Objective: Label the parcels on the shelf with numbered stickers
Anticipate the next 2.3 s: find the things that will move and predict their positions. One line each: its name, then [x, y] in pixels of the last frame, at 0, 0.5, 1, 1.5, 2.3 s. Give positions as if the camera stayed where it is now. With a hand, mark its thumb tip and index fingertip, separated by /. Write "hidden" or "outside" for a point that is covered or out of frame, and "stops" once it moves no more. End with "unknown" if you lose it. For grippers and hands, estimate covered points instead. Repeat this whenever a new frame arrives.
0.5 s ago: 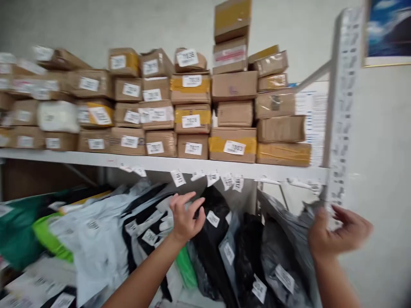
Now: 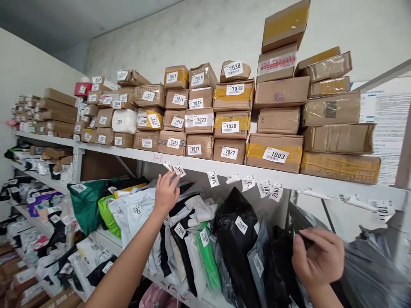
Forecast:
left hand: [175, 185]/[181, 175] [169, 186]/[175, 176] [193, 185]/[191, 180] [223, 188]/[229, 181] [233, 197]/[242, 192]
right hand: [295, 234]/[302, 234] [254, 231]/[253, 230] [223, 195]/[226, 193] [236, 186]/[240, 188] [255, 189]/[254, 194]

